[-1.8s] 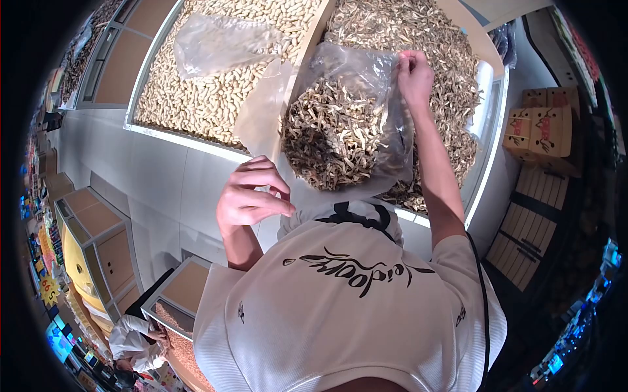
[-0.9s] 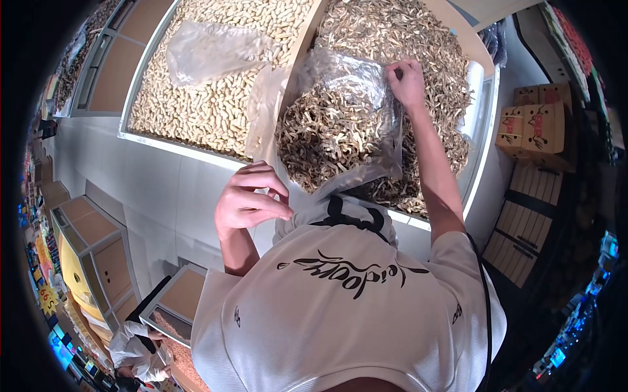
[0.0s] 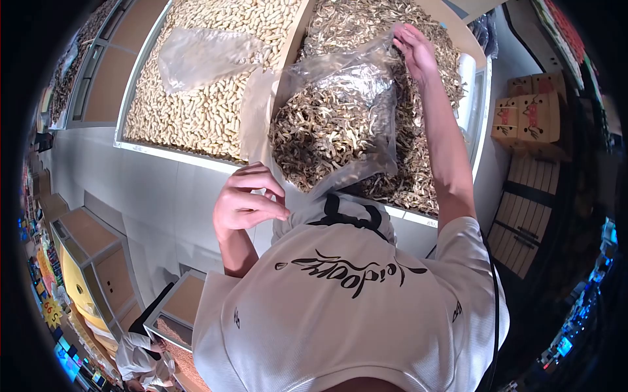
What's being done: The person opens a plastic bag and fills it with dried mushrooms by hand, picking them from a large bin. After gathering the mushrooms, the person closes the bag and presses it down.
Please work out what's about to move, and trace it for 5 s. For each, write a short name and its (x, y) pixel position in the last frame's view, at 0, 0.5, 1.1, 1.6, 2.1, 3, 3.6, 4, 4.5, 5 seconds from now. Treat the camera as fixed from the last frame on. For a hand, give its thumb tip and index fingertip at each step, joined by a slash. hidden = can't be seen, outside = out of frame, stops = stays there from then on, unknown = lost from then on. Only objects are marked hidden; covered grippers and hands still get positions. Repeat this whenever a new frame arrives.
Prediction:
handful of dried mushrooms: hidden hidden hidden hidden (404, 176) (423, 171) (332, 100) hidden hidden hidden
left hand: (284, 220)/(287, 214) (288, 222)/(290, 212) (293, 223)/(296, 212) (292, 222)/(288, 207) (255, 199)/(227, 161) (239, 138)/(233, 127) (244, 140)/(241, 127) (251, 123)/(247, 105) (266, 102)/(263, 86) (251, 95)/(254, 93)
right hand: (403, 34)/(403, 26) (434, 125)/(451, 118) (387, 184)/(419, 167) (385, 181)/(413, 166) (397, 182)/(412, 170) (417, 174)/(433, 165) (324, 117)/(334, 86) (338, 107)/(344, 95) (380, 142)/(391, 151) (403, 139)/(399, 143)

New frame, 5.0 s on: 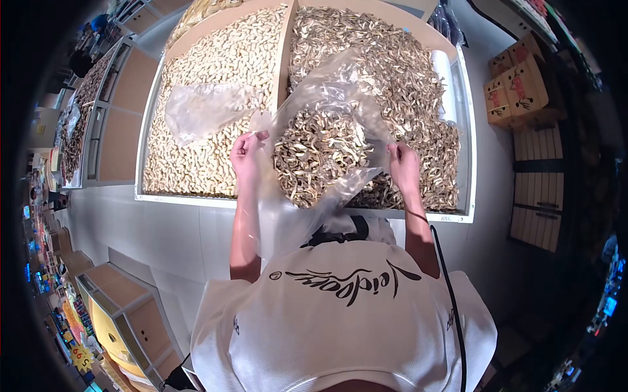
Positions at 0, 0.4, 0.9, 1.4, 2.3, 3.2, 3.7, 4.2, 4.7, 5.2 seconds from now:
clear plastic bag of dried mushrooms: (321, 145) (320, 139) (326, 126) (329, 131) (328, 149) (323, 148) (322, 140) (322, 136) (330, 138) (334, 149)
left hand: (254, 136)/(257, 133) (241, 132)/(242, 131) (236, 115)/(235, 112) (239, 115)/(238, 109) (245, 132)/(246, 128) (248, 134)/(251, 133) (230, 128)/(236, 133) (234, 124)/(241, 129) (241, 123)/(250, 129) (250, 126)/(256, 132)
right hand: (392, 145)/(390, 149) (404, 133)/(399, 135) (420, 122)/(417, 117) (419, 120)/(415, 117) (400, 129)/(400, 131) (379, 129)/(377, 129) (394, 125)/(386, 116) (395, 125)/(388, 117) (400, 126)/(394, 118) (407, 136)/(400, 128)

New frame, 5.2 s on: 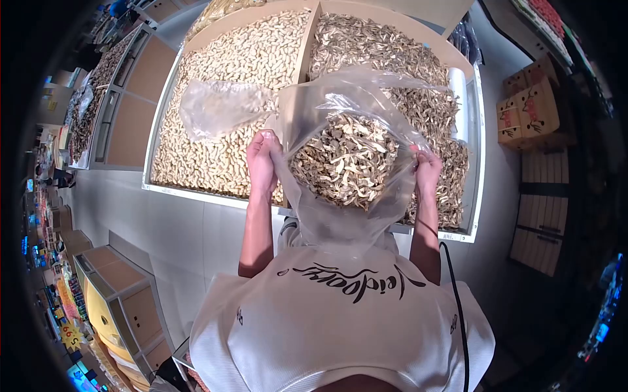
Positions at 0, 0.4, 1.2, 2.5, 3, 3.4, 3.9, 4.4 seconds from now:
clear plastic bag of dried mushrooms: (345, 160) (352, 179) (349, 200) (349, 167) (347, 141) (341, 138) (333, 152) (334, 153)
left hand: (266, 131)/(272, 138) (289, 173)/(296, 177) (291, 194)/(300, 199) (284, 129)/(290, 124) (268, 146)/(273, 131) (311, 183)/(310, 175) (317, 197)/(313, 175) (309, 190)/(296, 171)
right hand: (418, 154)/(412, 146) (419, 180)/(414, 180) (414, 196)/(405, 194) (416, 156)/(413, 150) (395, 179)/(394, 172) (396, 171)/(384, 164) (371, 192)/(370, 187) (349, 158)/(360, 130)

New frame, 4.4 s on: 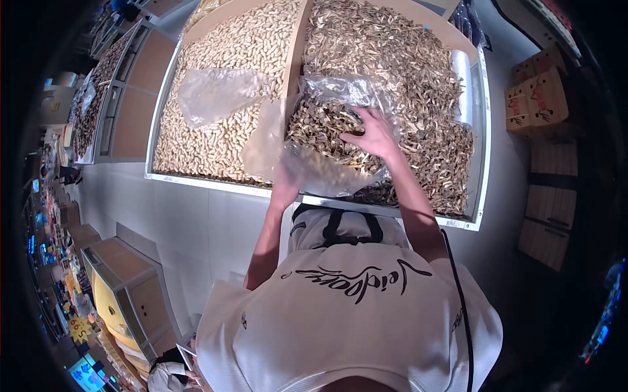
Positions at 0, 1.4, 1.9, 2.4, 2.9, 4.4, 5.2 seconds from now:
clear plastic bag of dried mushrooms: (329, 134) (367, 141) (362, 143) (353, 142) (351, 142) (359, 149) (357, 153)
handful of dried mushrooms: hidden (353, 138) (460, 138) hidden hidden hidden hidden
left hand: (304, 173)/(290, 153) (332, 159)/(332, 136) (329, 154)/(329, 140) (315, 163)/(323, 159) (303, 176)/(309, 172) (304, 183)/(308, 181) (303, 184)/(309, 180)
right hand: (342, 138)/(355, 111) (353, 159)/(353, 128) (451, 143)/(465, 132) (451, 165)/(467, 154) (325, 152)/(330, 116) (312, 178)/(312, 145) (349, 156)/(351, 126)

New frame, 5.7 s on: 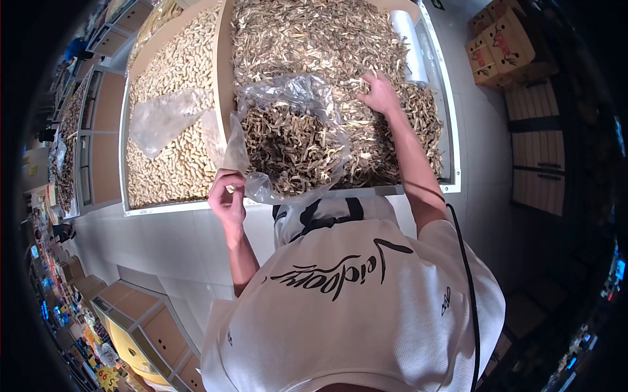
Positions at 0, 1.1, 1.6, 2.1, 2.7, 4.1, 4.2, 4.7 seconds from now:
clear plastic bag of dried mushrooms: (286, 140) (285, 140) (270, 140) (267, 142) (274, 140) stops
left hand: (240, 185)/(241, 181) (237, 186)/(238, 182) (227, 198)/(231, 192) (225, 198)/(229, 194) (227, 197)/(232, 193) stops
right hand: (359, 94)/(365, 75) (381, 158)/(369, 138) (291, 152)/(294, 122) (299, 135)/(306, 120) (290, 85)/(289, 84) (331, 129)/(338, 116) (331, 130)/(338, 118) (333, 129)/(340, 124)

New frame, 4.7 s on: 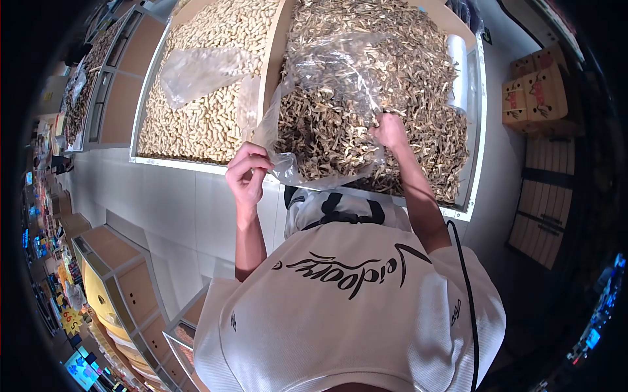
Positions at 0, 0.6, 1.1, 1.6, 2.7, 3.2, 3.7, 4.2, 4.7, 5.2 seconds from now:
clear plastic bag of dried mushrooms: (324, 120) (317, 121) (317, 118) (318, 115) (318, 107) (309, 90) (307, 84) (309, 99) (311, 115) (326, 120)
handful of dried mushrooms: hidden hidden hidden hidden (319, 114) outside hidden hidden hidden hidden
left hand: (263, 166)/(271, 163) (256, 170)/(263, 165) (260, 170)/(266, 166) (261, 168)/(268, 164) (262, 160)/(269, 157) (259, 142)/(263, 136) (261, 135)/(266, 129) (257, 149)/(262, 142) (255, 187)/(259, 183) (264, 183)/(267, 183)
right hand: (372, 130)/(379, 126) (328, 125)/(339, 97) (292, 149)/(304, 103) (290, 155)/(300, 117) (318, 128)/(318, 104) outside outside (346, 31)/(337, 15) (327, 182)/(323, 137) (329, 175)/(325, 143)

